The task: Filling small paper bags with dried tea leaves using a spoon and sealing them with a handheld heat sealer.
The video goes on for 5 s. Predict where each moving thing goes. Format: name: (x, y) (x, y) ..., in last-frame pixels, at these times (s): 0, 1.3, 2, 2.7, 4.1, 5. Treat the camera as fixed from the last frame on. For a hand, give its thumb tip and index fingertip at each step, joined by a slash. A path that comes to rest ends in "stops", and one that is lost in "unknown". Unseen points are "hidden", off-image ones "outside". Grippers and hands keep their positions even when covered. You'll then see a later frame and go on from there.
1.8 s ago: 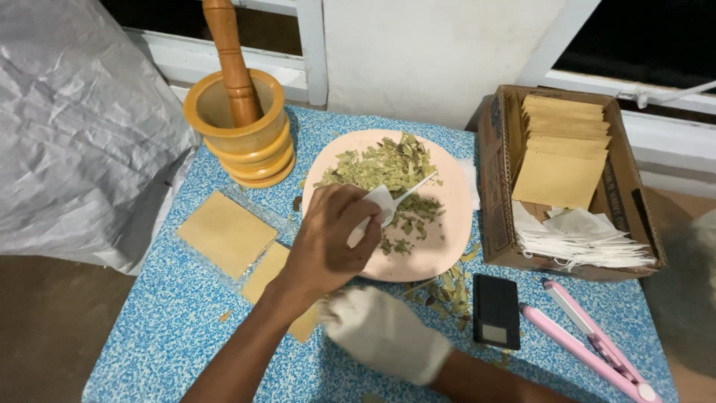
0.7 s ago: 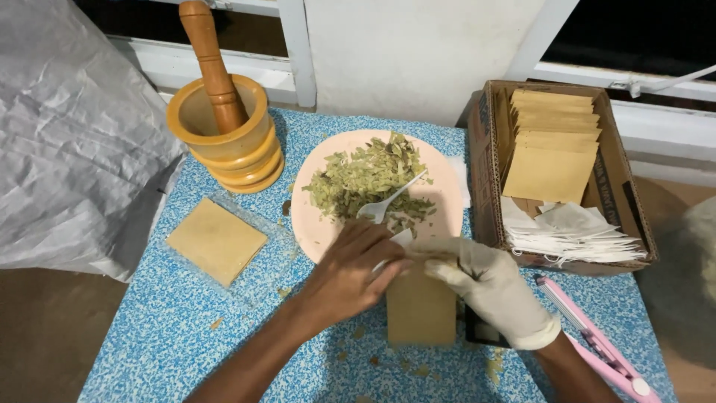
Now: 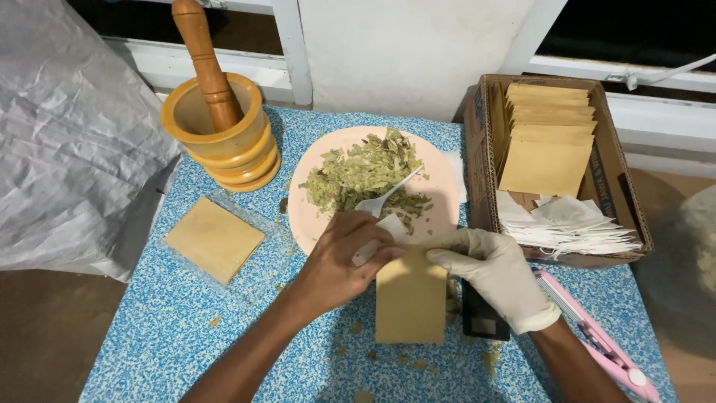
brown paper pouch: (411, 297) (405, 303) (400, 302) (402, 299) (412, 196) (411, 219)
white filled tea bag: (380, 237) (392, 243) (389, 246) (393, 252) (347, 193) (339, 212)
left hand: (401, 252)/(390, 252) (401, 253)/(402, 255) (400, 256)/(399, 261) (406, 264)/(402, 266) (381, 224)/(358, 199) (356, 207)/(360, 215)
right hand: (422, 259)/(425, 247) (412, 266)/(415, 250) (406, 267)/(411, 254) (419, 265)/(411, 261) (466, 215)/(459, 205) (461, 230)/(457, 220)

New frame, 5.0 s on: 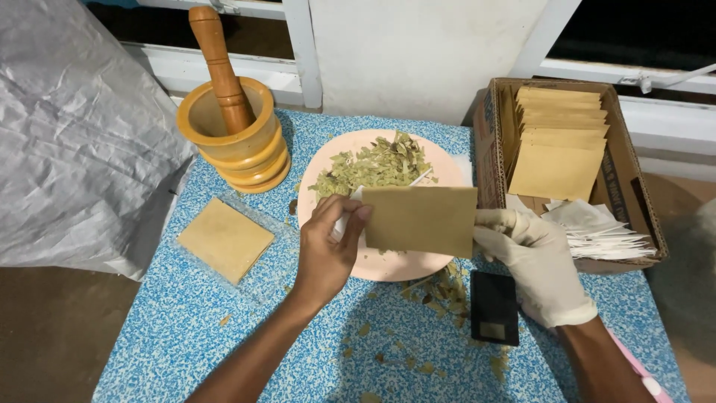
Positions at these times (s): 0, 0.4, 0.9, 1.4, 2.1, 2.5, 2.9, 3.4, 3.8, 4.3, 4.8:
brown paper pouch: (420, 221) (417, 222) (428, 202) (411, 227) (390, 210) (407, 207) (427, 213) (410, 221) (414, 219) (417, 218) (425, 227)
white filled tea bag: (348, 213) (352, 215) (371, 216) (391, 234) (390, 235) (382, 230) (344, 200) (346, 207) (349, 209) (352, 207) (359, 210)
left hand: (365, 208)/(369, 216) (370, 211)/(372, 217) (386, 226)/(379, 221) (412, 251)/(404, 243) (403, 249)/(398, 245) (397, 241)/(389, 229) (363, 209)/(359, 199) (362, 207)/(364, 215) (365, 211)/(366, 216) (367, 212)/(368, 216) (373, 217)/(372, 222)
right hand: (470, 232)/(466, 223) (455, 234)/(455, 209) (461, 242)/(454, 228) (425, 258)/(440, 262) (426, 265)/(413, 244) (421, 251)/(423, 251) (473, 231)/(485, 215) (451, 235)/(456, 221) (450, 238)/(461, 226) (461, 232)/(461, 215) (452, 227)/(449, 221)

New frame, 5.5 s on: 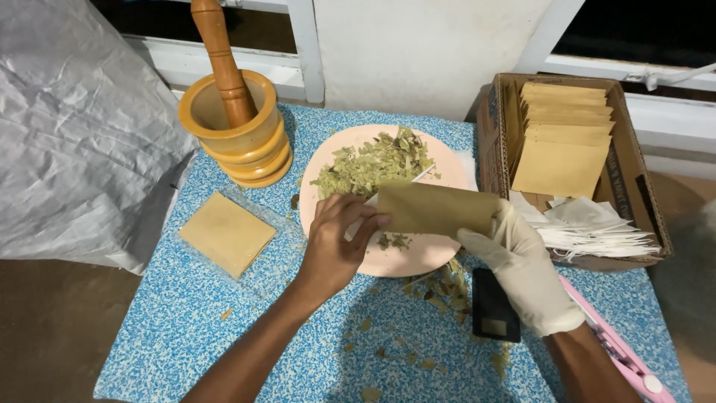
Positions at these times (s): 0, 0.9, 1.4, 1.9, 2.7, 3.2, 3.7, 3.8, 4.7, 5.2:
brown paper pouch: (436, 209) (436, 209) (438, 210) (422, 227) (436, 211) (438, 210) (412, 238) (409, 243) (393, 257) (389, 250)
white filled tea bag: (364, 212) (368, 204) (369, 204) (355, 198) (369, 200) (370, 198) (389, 198) (397, 200) (411, 223) (402, 215)
left hand: (383, 217)/(381, 220) (382, 216)/(382, 218) (385, 222)/(386, 216) (367, 204)/(369, 205) (379, 222)/(380, 214) (376, 217)/(381, 215) (410, 259)/(393, 212) (419, 269)/(398, 212) (426, 295)/(413, 228) (426, 282)/(405, 222)
right hand: (440, 226)/(442, 182) (475, 244)/(457, 192) (494, 233)/(458, 193) (465, 257)/(440, 221) (490, 241)/(453, 196) (487, 239)/(452, 190) (476, 268)/(443, 232) (473, 274)/(443, 240) (463, 289)/(404, 263) (461, 270)/(421, 254)

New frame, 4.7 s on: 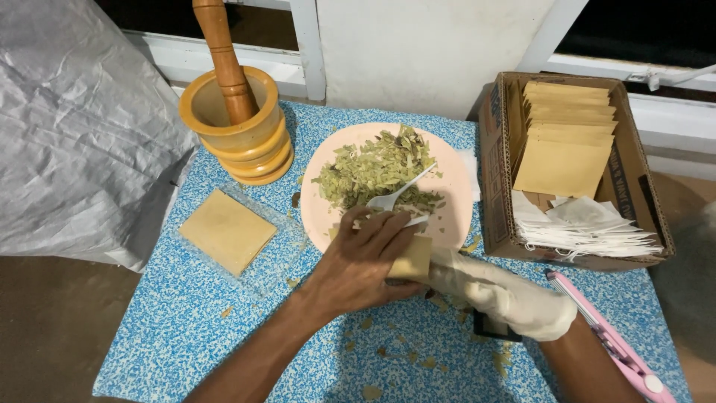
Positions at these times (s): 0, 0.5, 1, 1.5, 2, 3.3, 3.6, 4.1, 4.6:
brown paper pouch: (394, 255) (390, 248) (403, 272) (391, 255) (385, 236) (381, 234) (382, 234) stops
white filled tea bag: (412, 222) (403, 213) (426, 237) (473, 209) (456, 219) (450, 233) (450, 236) (449, 238) (443, 236)
left hand: (426, 294)/(414, 227) (426, 281)/(406, 220) (430, 298)/(430, 242) (434, 291)/(416, 219) (424, 269)/(393, 204) (422, 269)/(390, 200) (424, 272)/(390, 199) (423, 272)/(390, 197) (428, 278)/(396, 202)
right hand: (465, 288)/(405, 262) (462, 269)/(422, 253) (427, 254)/(439, 234) (471, 226)/(471, 205) (453, 240)/(460, 213) (437, 248)/(437, 219) (439, 249)/(438, 221) (440, 250)/(437, 222) (442, 248)/(447, 229)

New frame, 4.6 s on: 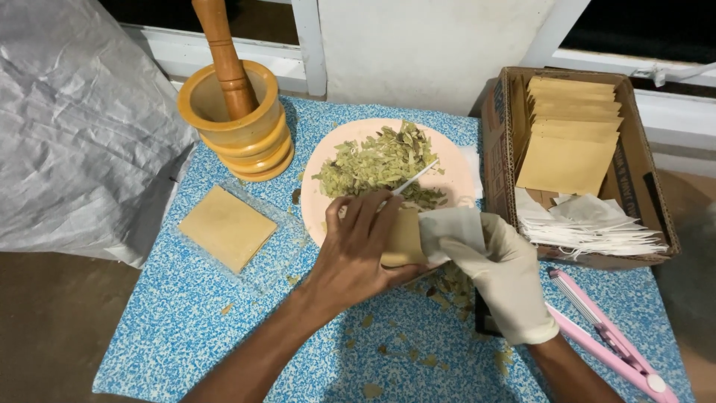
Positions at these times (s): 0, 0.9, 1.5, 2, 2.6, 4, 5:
brown paper pouch: (387, 236) (388, 240) (390, 245) (384, 238) (384, 244) (402, 279) (403, 277)
white filled tea bag: (445, 234) (437, 239) (439, 248) (434, 245) (427, 253) hidden hidden
left hand: (430, 276)/(398, 200) (430, 279)/(400, 203) (419, 274)/(409, 211) (420, 275)/(404, 205) (414, 293)/(401, 209) (425, 327)/(435, 246) (428, 322)/(426, 263)
right hand: (444, 247)/(450, 227) (446, 245)/(447, 228) (454, 233)/(449, 218) (423, 268)/(446, 198) (423, 289)/(418, 234) (437, 286)/(410, 224) (430, 294)/(447, 302)

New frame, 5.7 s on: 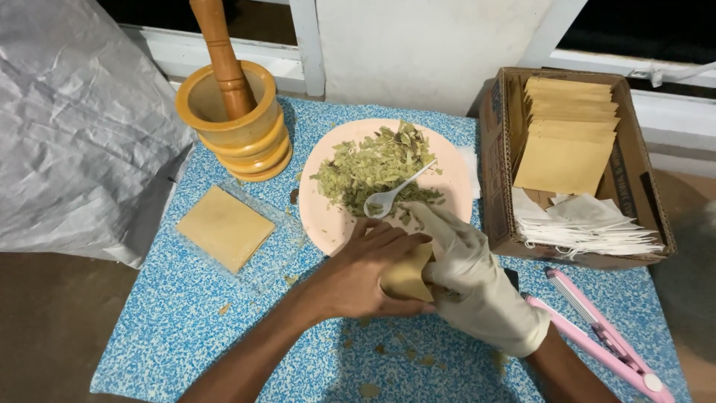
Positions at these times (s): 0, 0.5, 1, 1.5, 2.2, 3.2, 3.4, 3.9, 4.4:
brown paper pouch: (403, 274) (404, 274) (405, 275) (396, 255) (398, 252) (425, 255) (423, 255) (413, 255) (412, 272)
left hand: (428, 316)/(427, 246) (430, 317)/(429, 247) (432, 319)/(430, 248) (427, 304)/(419, 225) (427, 290)/(413, 210) (410, 241)/(409, 237) (411, 243)/(412, 238) (401, 224)/(380, 251) (406, 236)/(399, 251)
right hand: (432, 277)/(451, 291) (429, 259)/(425, 212) (433, 258)/(445, 218) (453, 269)/(422, 262) (413, 279)/(408, 251) (441, 244)/(439, 235) (439, 249)/(433, 234) (424, 258)/(417, 236) (432, 250)/(428, 236)

